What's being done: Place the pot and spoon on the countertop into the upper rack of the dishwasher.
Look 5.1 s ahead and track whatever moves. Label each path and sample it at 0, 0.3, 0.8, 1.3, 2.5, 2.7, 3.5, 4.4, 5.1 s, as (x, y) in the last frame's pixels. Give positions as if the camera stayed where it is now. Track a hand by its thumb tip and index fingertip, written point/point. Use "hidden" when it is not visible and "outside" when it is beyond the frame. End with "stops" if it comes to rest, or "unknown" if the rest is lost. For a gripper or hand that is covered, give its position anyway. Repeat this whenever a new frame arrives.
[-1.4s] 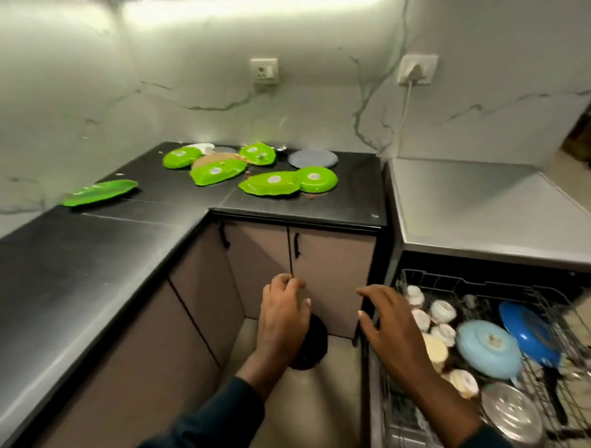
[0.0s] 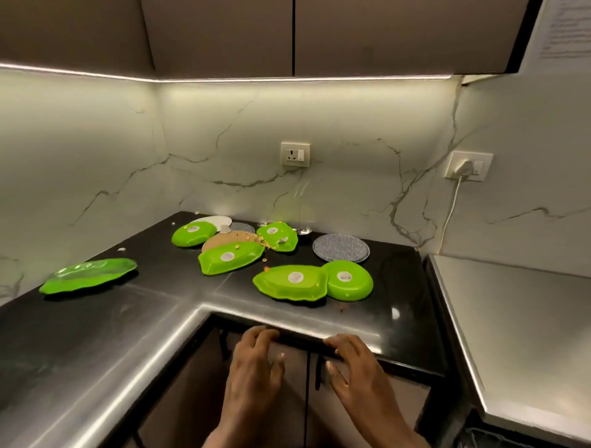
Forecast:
steel ladle: (299, 231) (299, 231) (299, 231) (299, 231) (338, 206) (333, 212) (473, 397) hidden hidden
left hand: (283, 356)/(279, 330) (256, 303)/(257, 283) (252, 260)/(252, 248) (253, 230)/(254, 220) (267, 242)/(271, 233) (258, 257)/(262, 244) (377, 380)/(388, 363) outside outside
right hand: (327, 368)/(321, 345) (290, 312)/(288, 296) (281, 262)/(280, 251) (302, 236)/(301, 233) (349, 207)/(350, 200) (345, 201)/(347, 197) (486, 386)/(484, 374) unknown

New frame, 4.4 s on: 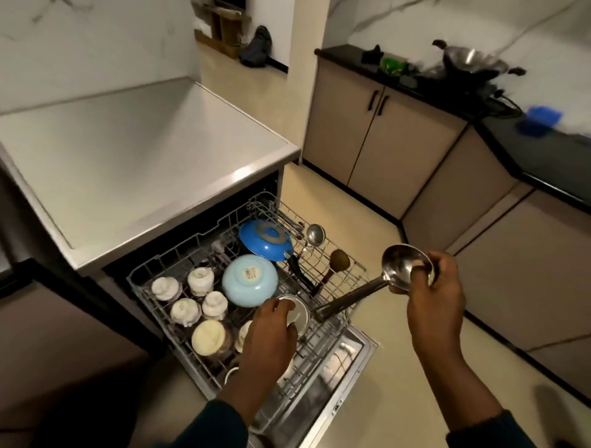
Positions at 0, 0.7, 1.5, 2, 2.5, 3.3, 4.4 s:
steel ladle: (392, 276) (389, 240) (365, 256) (348, 281) (347, 279) (253, 188) (253, 188)
left hand: (291, 324)/(295, 303) (328, 319)/(326, 306) (332, 352)/(326, 344) (329, 356)/(325, 343) (322, 361)/(313, 349) (334, 395)/(323, 368) (324, 371)/(315, 365)
right hand: (420, 263)/(420, 251) (407, 228)/(407, 217) (384, 240)/(377, 231) (367, 273)/(352, 263) (359, 267)/(353, 258) (357, 321)/(351, 321) (351, 334)/(339, 333)

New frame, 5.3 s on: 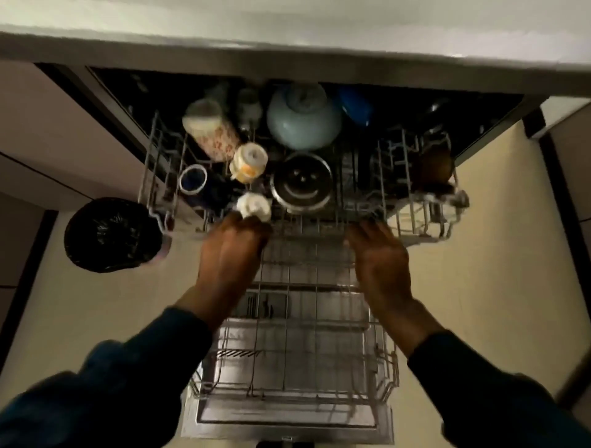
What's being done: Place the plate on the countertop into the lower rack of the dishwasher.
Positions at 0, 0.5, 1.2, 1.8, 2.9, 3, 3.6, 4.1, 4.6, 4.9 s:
grey wire upper dishwasher rack: (303, 162) (306, 117) (307, 143) stops
left hand: (259, 244)/(261, 242) (268, 143)/(266, 140) (266, 211)/(268, 166) unknown
right hand: (354, 242)/(343, 227) (364, 154)/(354, 150) (344, 200)/(332, 175) unknown

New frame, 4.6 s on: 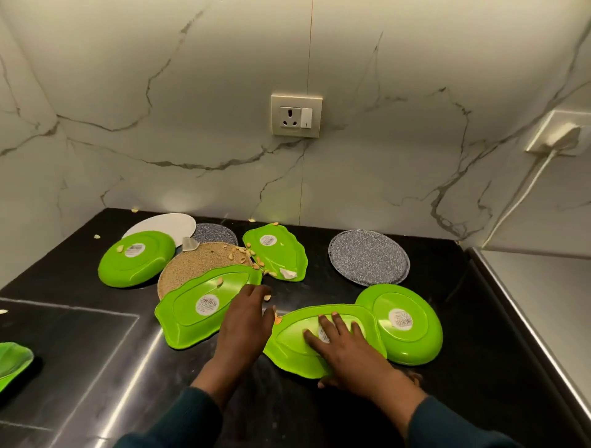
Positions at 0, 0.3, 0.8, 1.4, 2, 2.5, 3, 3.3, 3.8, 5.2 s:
green leaf-shaped plate: (323, 340) (312, 318) (401, 287) outside outside outside outside outside outside hidden
left hand: (271, 310)/(271, 294) (258, 293)/(261, 278) (328, 305)/(333, 290) outside outside outside outside outside outside (471, 423)/(467, 404)
right hand: (325, 385)/(309, 327) (331, 330)/(321, 319) (429, 303)/(422, 279) outside outside outside outside outside outside outside/(548, 434)

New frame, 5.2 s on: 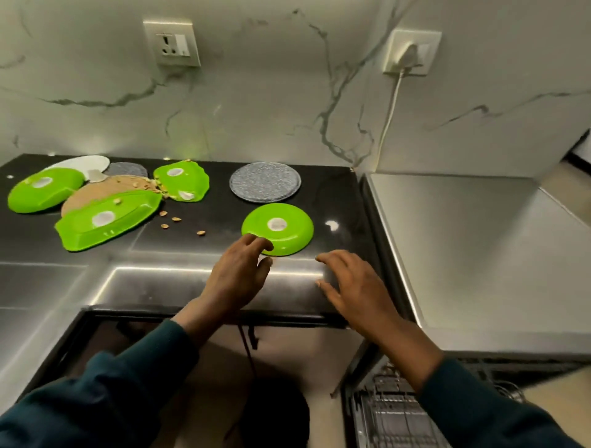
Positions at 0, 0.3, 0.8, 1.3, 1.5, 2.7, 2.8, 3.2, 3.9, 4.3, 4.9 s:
round green plate: (278, 229) (272, 224) (275, 228) (267, 207) (265, 203) (482, 279) (549, 346) outside outside outside outside
left hand: (269, 261)/(270, 251) (246, 227)/(241, 219) (253, 212)/(242, 213) (248, 187)/(246, 208) (247, 186)/(246, 205) (356, 233)/(358, 237) (389, 272)/(392, 275) outside outside outside outside
right hand: (318, 281)/(319, 262) (287, 249)/(301, 232) (289, 222)/(316, 225) (295, 193)/(300, 180) (290, 194)/(280, 173) (530, 306)/(532, 299) outside outside outside outside outside

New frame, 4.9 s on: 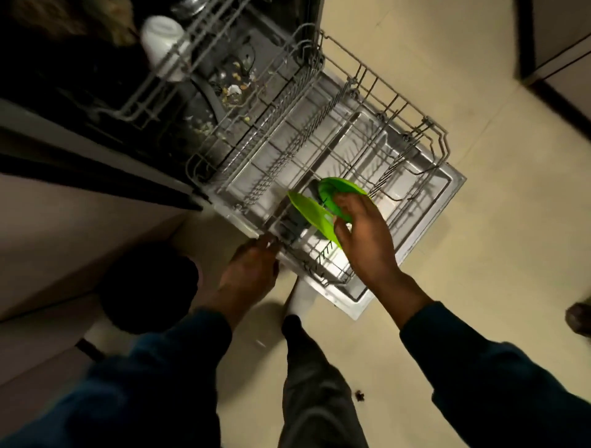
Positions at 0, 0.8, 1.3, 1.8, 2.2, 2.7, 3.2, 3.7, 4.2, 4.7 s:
grey speckled plate: hidden hidden hidden hidden hidden hidden hidden hidden (423, 166) (380, 163)

